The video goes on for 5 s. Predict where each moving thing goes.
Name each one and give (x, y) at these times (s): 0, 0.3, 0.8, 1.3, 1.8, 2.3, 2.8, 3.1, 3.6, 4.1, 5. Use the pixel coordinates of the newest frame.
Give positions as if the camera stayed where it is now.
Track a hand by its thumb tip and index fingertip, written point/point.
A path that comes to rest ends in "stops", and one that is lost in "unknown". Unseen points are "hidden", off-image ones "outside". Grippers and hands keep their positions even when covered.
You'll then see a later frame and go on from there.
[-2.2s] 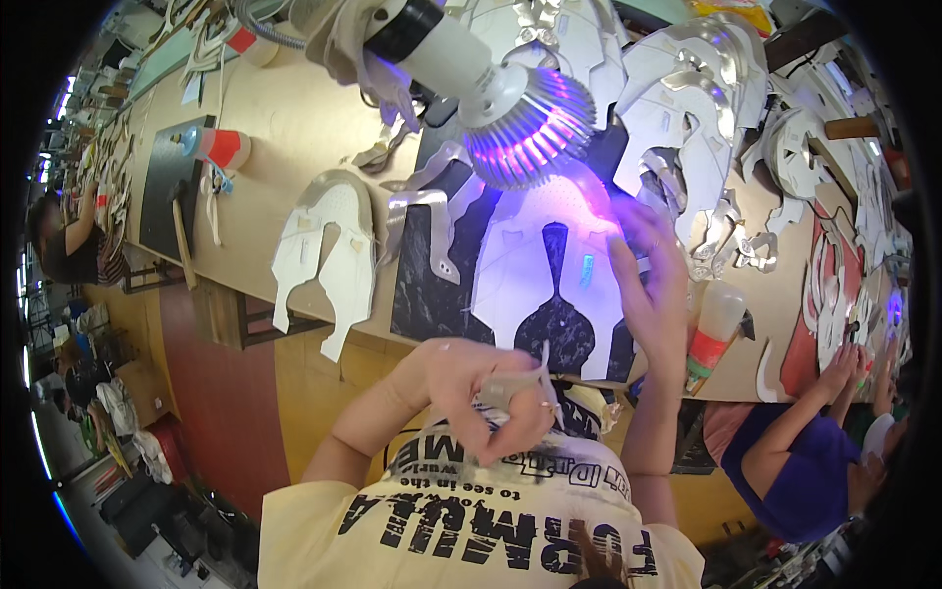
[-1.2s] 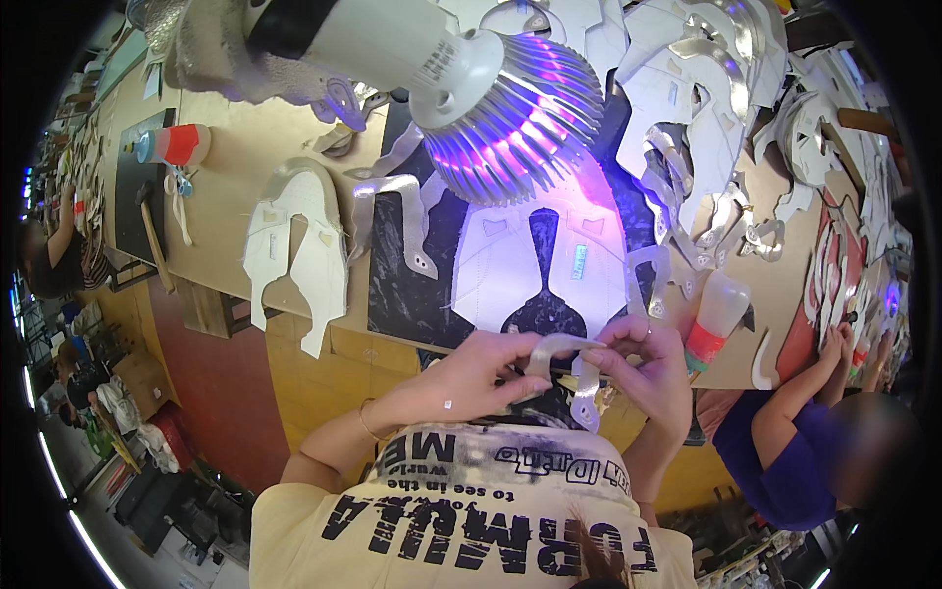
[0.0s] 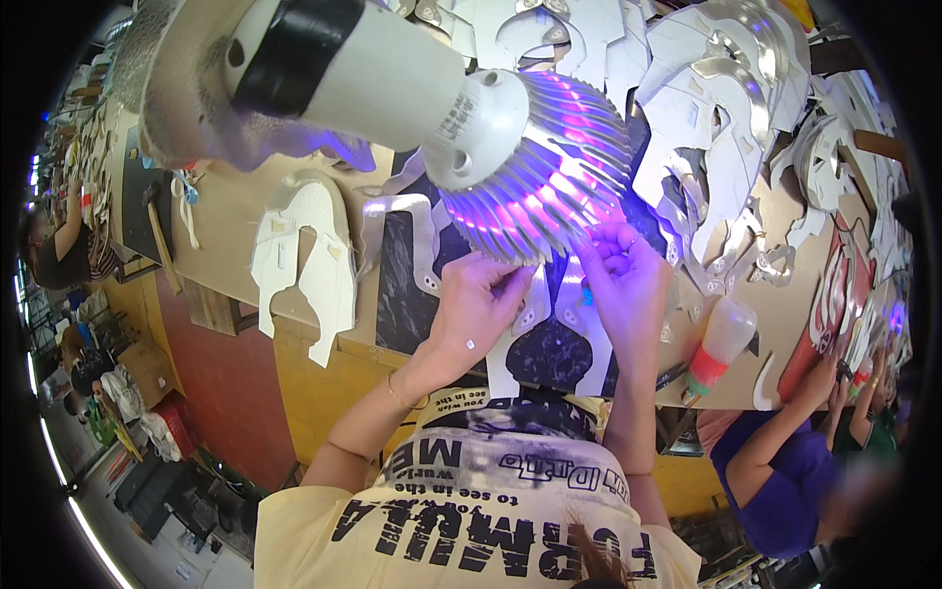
silver U-shaped eyelet trim: (556, 294) (558, 295) (559, 293) (558, 260) (544, 293) (540, 293) (535, 297) stops
white shoe upper with silver toe trim: (553, 280) (553, 280) (553, 280) (562, 277) (538, 299) (535, 289) (527, 287) (524, 288) (512, 288) (510, 287) (504, 292)
left hand: (522, 266)/(532, 239) (523, 275)/(534, 247) (529, 277)/(546, 238) (535, 260)/(555, 223) (524, 290)/(537, 248) (513, 307)/(532, 273) (510, 306)/(526, 268) (517, 307)/(528, 282) (510, 302)/(520, 274) (509, 331)/(515, 297) (481, 334)/(500, 308)
right hand: (579, 235)/(585, 233) (579, 236)/(586, 235) (578, 238)/(586, 238) (625, 221)/(655, 207) (596, 307)/(600, 269) (582, 298)/(562, 253) (574, 300)/(556, 248) (573, 299)/(557, 250) (570, 298)/(539, 254) (567, 295)/(528, 259) (574, 300)/(533, 275)

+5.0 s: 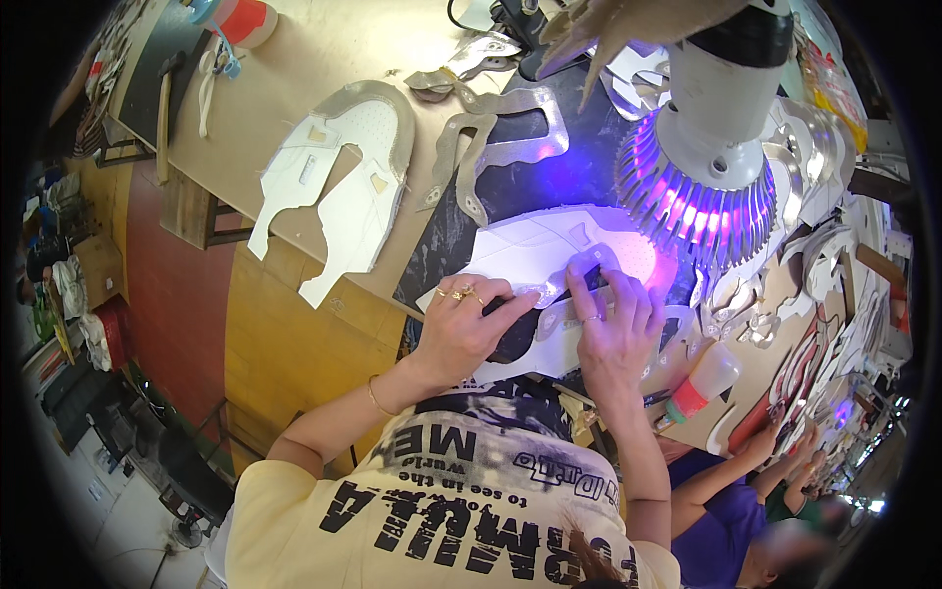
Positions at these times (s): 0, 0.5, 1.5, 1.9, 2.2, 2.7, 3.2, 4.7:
silver U-shaped eyelet trim: (567, 294) (565, 291) (568, 282) (575, 279) (576, 277) (570, 283) (566, 283) (603, 287)
white shoe upper with silver toe trim: (559, 280) (559, 279) (559, 279) (562, 277) (562, 277) (563, 278) (560, 279) (604, 284)
left hand: (503, 315)/(534, 294) (498, 319)/(526, 294) (508, 325)/(537, 290) (510, 326)/(533, 290) (511, 324)/(528, 288) (507, 317)/(525, 279) (509, 322)/(538, 291) (541, 296)/(562, 261)
right hand: (598, 306)/(572, 271) (584, 315)/(563, 277) (575, 319)/(560, 285) (555, 326)/(546, 290) (555, 325)/(547, 285) (577, 320)/(556, 282) (578, 315)/(558, 272) (690, 271)/(709, 254)

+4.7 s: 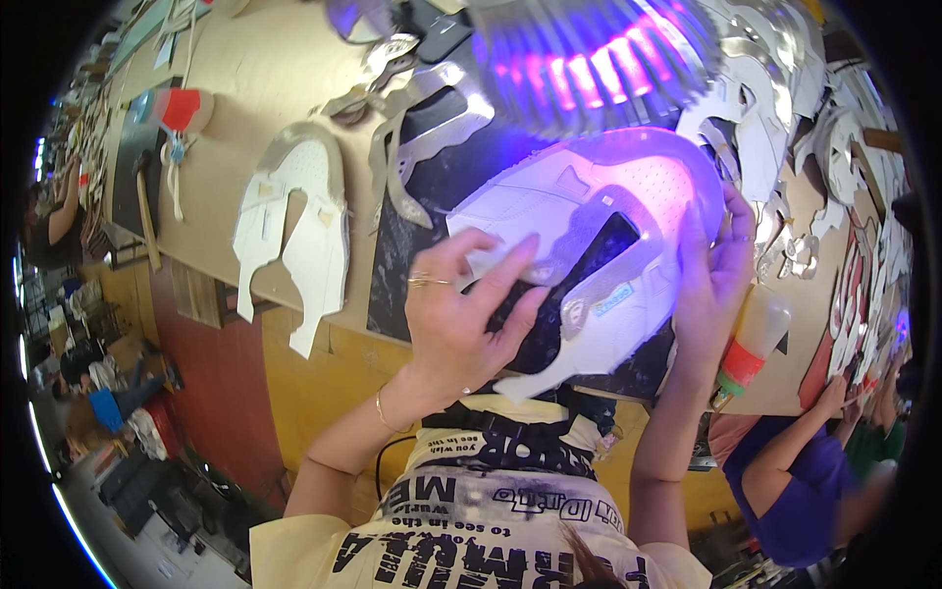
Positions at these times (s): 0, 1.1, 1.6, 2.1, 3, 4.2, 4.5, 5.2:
silver U-shaped eyelet trim: (592, 258) (627, 226) (600, 220) (596, 227) (605, 223) (558, 265) (522, 305) (554, 264)
white shoe upper with silver toe trim: (592, 253) (619, 224) (595, 224) (588, 229) (591, 236) (558, 265) (521, 300) (564, 264)
left hand: (525, 290)/(529, 239) (527, 235)/(520, 189) (484, 261)/(476, 203) (498, 264)/(497, 226) (519, 286)/(531, 259) (479, 198)/(448, 142) (469, 307)/(464, 244) (530, 195)/(529, 167)
right hand: (691, 207)/(707, 180) (730, 146)/(707, 122) (653, 212)/(671, 176) (631, 246)/(643, 221) (580, 301)/(561, 268) (635, 291)/(664, 256) (572, 306)/(595, 290) (583, 266)/(601, 241)

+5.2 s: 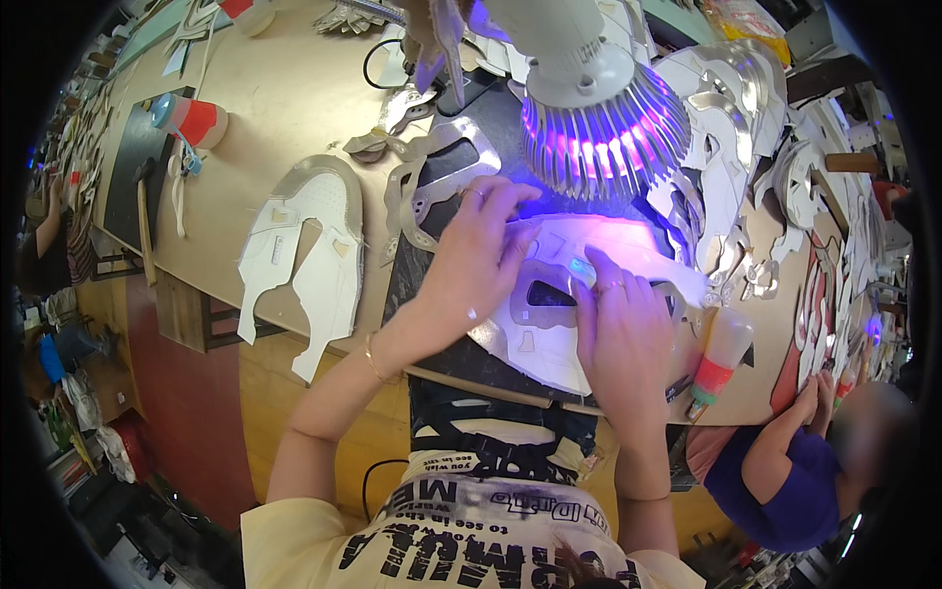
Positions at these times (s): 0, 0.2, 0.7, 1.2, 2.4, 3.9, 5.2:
silver U-shaped eyelet trim: (548, 294) (547, 293) (542, 303) (549, 297) (550, 301) (532, 305) (543, 296)
left hand: (529, 236)/(528, 212) (518, 304)/(526, 263) (515, 340)/(518, 286) (521, 338)/(528, 277) (513, 335)/(527, 272) (506, 338)/(520, 291) (501, 322)/(513, 273)
right hand: (573, 296)/(587, 275) (565, 287)/(580, 267) (550, 318)/(562, 310) (565, 293)/(573, 289) (565, 291)/(576, 290) (543, 311)/(549, 301) (548, 277)/(565, 280)

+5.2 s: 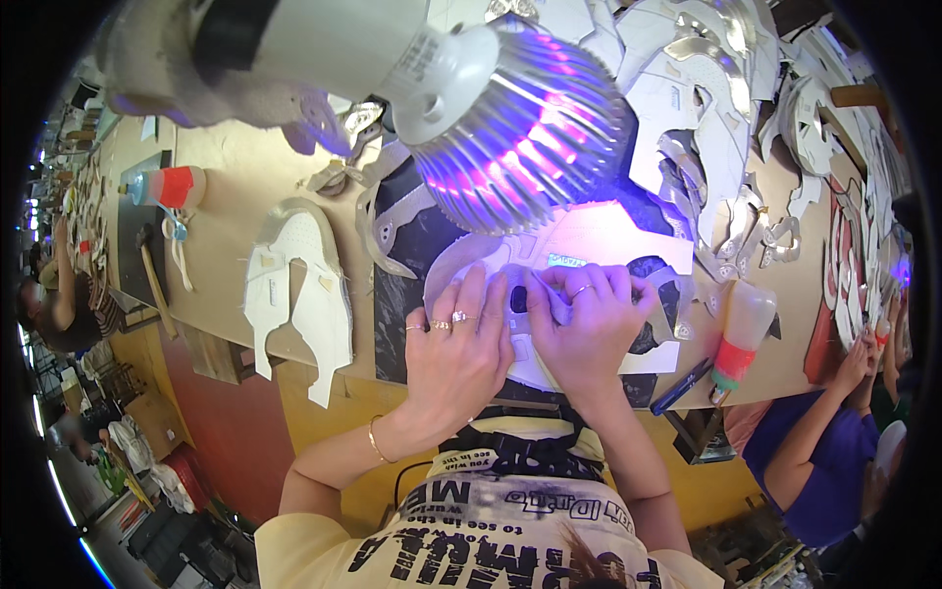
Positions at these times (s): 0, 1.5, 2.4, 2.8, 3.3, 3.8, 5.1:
silver U-shaped eyelet trim: (533, 299) (534, 299) (535, 296) (533, 294) (541, 291) (538, 293) (553, 309)
white shoe upper with silver toe trim: (553, 294) (551, 291) (551, 292) (552, 293) (554, 292) (553, 292) (575, 304)
left hand: (496, 330)/(498, 280) (497, 327)/(507, 274) (502, 327)/(512, 277) (491, 324)/(494, 271) (508, 356)/(492, 312) (502, 361)/(475, 330) (524, 292)/(515, 243)
right hand: (535, 278)/(554, 279) (540, 278)/(551, 281) (538, 281)/(556, 279) (545, 282)/(561, 273) (522, 329)/(527, 318) (526, 326)/(529, 315) (573, 305)/(584, 295)

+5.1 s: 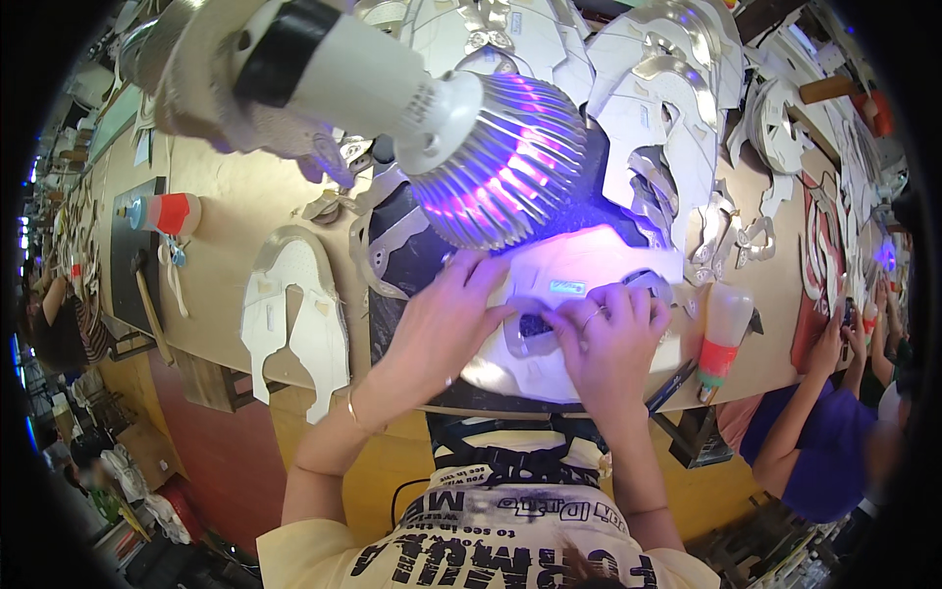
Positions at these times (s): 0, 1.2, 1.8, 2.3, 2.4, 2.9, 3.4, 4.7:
silver U-shaped eyelet trim: (539, 322) (544, 341) (551, 340) (548, 336) (549, 336) (551, 331) (547, 330) (542, 337)
white shoe upper with silver toe trim: (559, 317) (550, 329) (549, 330) (548, 332) (550, 332) (552, 327) stops
left hand: (510, 308)/(500, 263) (490, 356)/(516, 321) (488, 360)/(527, 321) (487, 359)/(527, 322) (487, 359)/(528, 321) (493, 356)/(543, 314) (501, 361)/(530, 315) (521, 364)/(528, 322)
right hand: (557, 318)/(567, 308) (547, 326)/(553, 319) (559, 326)/(569, 317) (565, 314)/(574, 299) (566, 312)/(575, 298) (566, 304)/(581, 279) (560, 308)/(583, 291) (546, 325)/(552, 312)

